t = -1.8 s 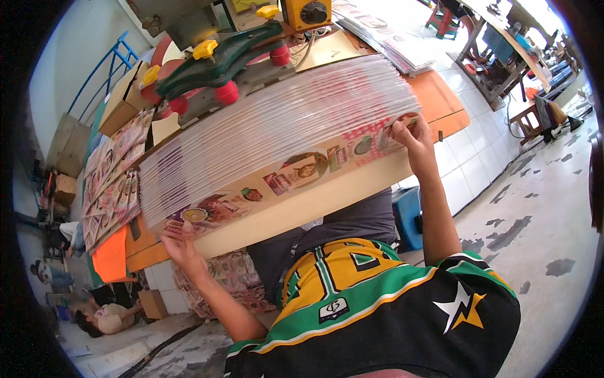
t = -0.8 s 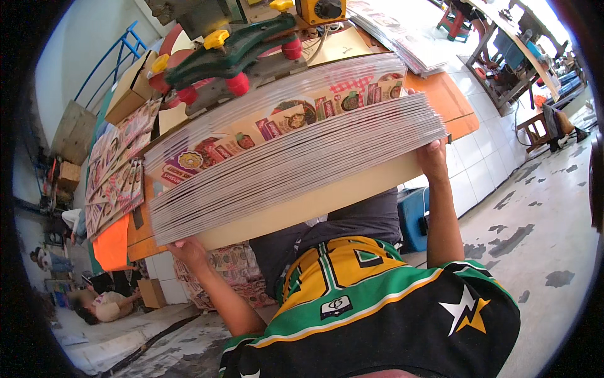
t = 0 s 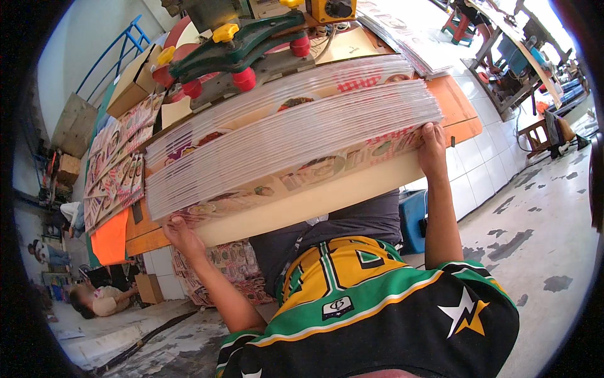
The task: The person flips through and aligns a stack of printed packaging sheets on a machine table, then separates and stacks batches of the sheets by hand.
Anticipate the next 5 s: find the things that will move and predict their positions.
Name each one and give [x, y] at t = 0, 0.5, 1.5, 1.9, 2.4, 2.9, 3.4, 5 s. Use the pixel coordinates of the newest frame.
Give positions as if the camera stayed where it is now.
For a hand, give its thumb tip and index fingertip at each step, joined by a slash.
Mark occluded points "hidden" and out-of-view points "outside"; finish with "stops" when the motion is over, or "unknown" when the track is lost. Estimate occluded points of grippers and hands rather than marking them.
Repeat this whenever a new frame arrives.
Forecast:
right hand: [429, 122]/[414, 119] [428, 124]/[417, 113] [501, 351]/[496, 346] [507, 344]/[506, 337] [500, 336]/[498, 330] [523, 296]/[505, 299] [460, 97]/[437, 76] [450, 124]/[443, 121]

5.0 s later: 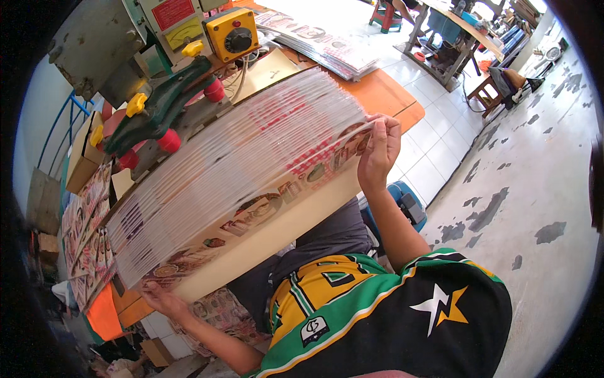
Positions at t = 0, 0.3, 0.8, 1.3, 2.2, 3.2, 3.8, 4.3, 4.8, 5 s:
thick stack of printed packaging sheets: [234, 170] [234, 170] [234, 170] [234, 170] [234, 170] [228, 168] [225, 163] [223, 160] [223, 160] [228, 169]
left hand: [148, 285]/[144, 275] [148, 287]/[142, 279] [150, 297]/[131, 290] [148, 303]/[127, 284] stops
right hand: [384, 122]/[376, 121] [383, 126]/[377, 124] [386, 127]/[372, 113] [388, 127]/[378, 121] [389, 119]/[366, 108] [377, 113]/[365, 98] [376, 112]/[358, 96] [375, 112]/[361, 101] [376, 112]/[361, 97] [376, 109]/[357, 93]

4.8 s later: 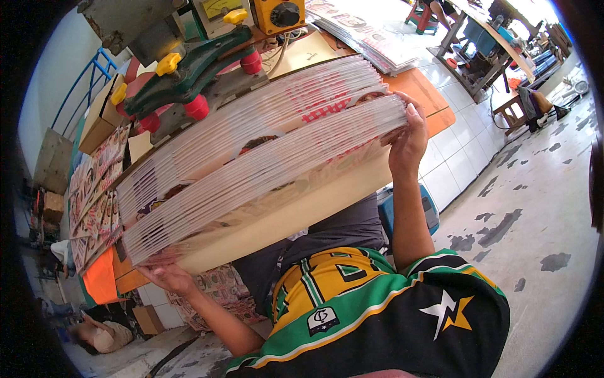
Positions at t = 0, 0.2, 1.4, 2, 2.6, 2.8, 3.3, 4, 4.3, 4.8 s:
thick stack of printed packaging sheets: [251, 134] [254, 144] [253, 152] [254, 149] [253, 149] [252, 149] [249, 147] [237, 137] [248, 142] [248, 142]
thin batch of printed packaging sheets: hidden hidden hidden hidden hidden hidden hidden hidden [256, 196] [271, 205]
right hand: [414, 110]/[400, 93] [414, 106]/[397, 88] [399, 95]/[384, 85] [398, 95]/[379, 76] [399, 96]/[381, 79] [399, 97]/[381, 81] [402, 99]/[387, 85] [418, 101]/[411, 114] [425, 109]/[420, 121] [427, 115]/[416, 119]

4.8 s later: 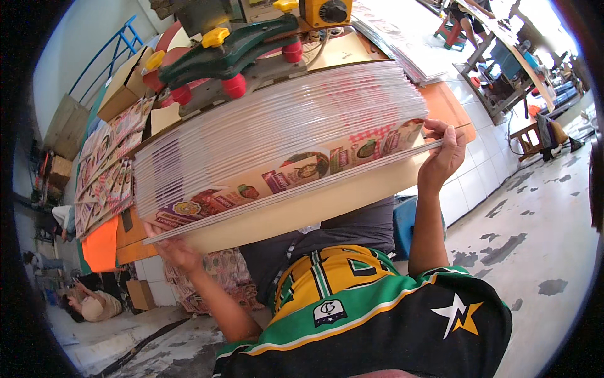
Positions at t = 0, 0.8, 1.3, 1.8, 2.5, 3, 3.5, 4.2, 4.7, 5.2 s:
thin batch of printed packaging sheets: [297, 192] [299, 184] [298, 188] [300, 186] [301, 178] [301, 176] [301, 176] [302, 177] [300, 173] [299, 172]
right hand: [453, 128]/[442, 131] [450, 128]/[433, 125] [450, 127]/[438, 123] [444, 128]/[432, 116] [445, 126]/[437, 124] [446, 125]/[437, 115] [444, 124]/[428, 105] [444, 128]/[429, 108] [445, 127]/[433, 122] [445, 126]/[431, 124]

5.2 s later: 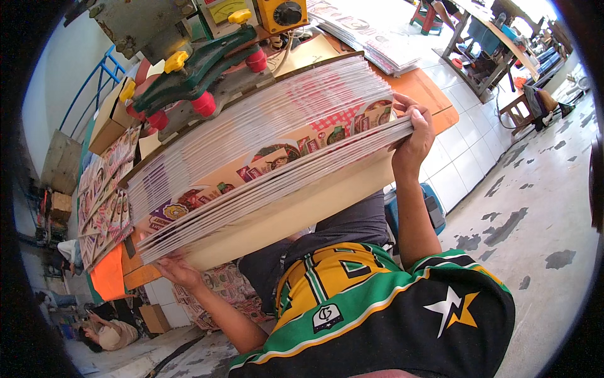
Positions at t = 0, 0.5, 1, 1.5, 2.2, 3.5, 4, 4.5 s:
right hand: [419, 113]/[405, 113] [419, 112]/[407, 112] [419, 113]/[408, 113] [413, 106]/[396, 92] [412, 107]/[397, 100] [419, 112]/[410, 104] [414, 110]/[399, 98] [415, 107]/[401, 103]

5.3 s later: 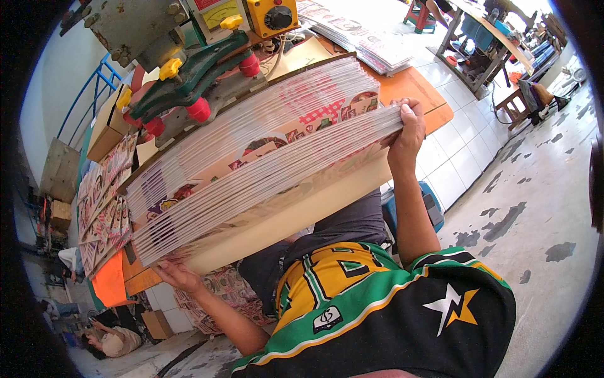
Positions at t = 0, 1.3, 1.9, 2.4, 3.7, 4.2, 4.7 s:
thick stack of printed packaging sheets: [249, 130] [249, 130] [244, 136] [247, 151] stops
thin batch of printed packaging sheets: [268, 176] [267, 180] [260, 180] [262, 191] [268, 211] [263, 273] [217, 284]
left hand: [160, 264]/[147, 250] [161, 263]/[150, 249] [163, 260]/[155, 248] [162, 262]/[146, 248] [158, 275]/[146, 250] [150, 325]/[137, 313] [219, 296]/[226, 278]
right hand: [406, 109]/[399, 104] [411, 105]/[393, 105] [410, 104]/[401, 91] [411, 104]/[395, 106] [396, 163]/[382, 144] [359, 246]/[340, 214] [239, 287]/[226, 273]

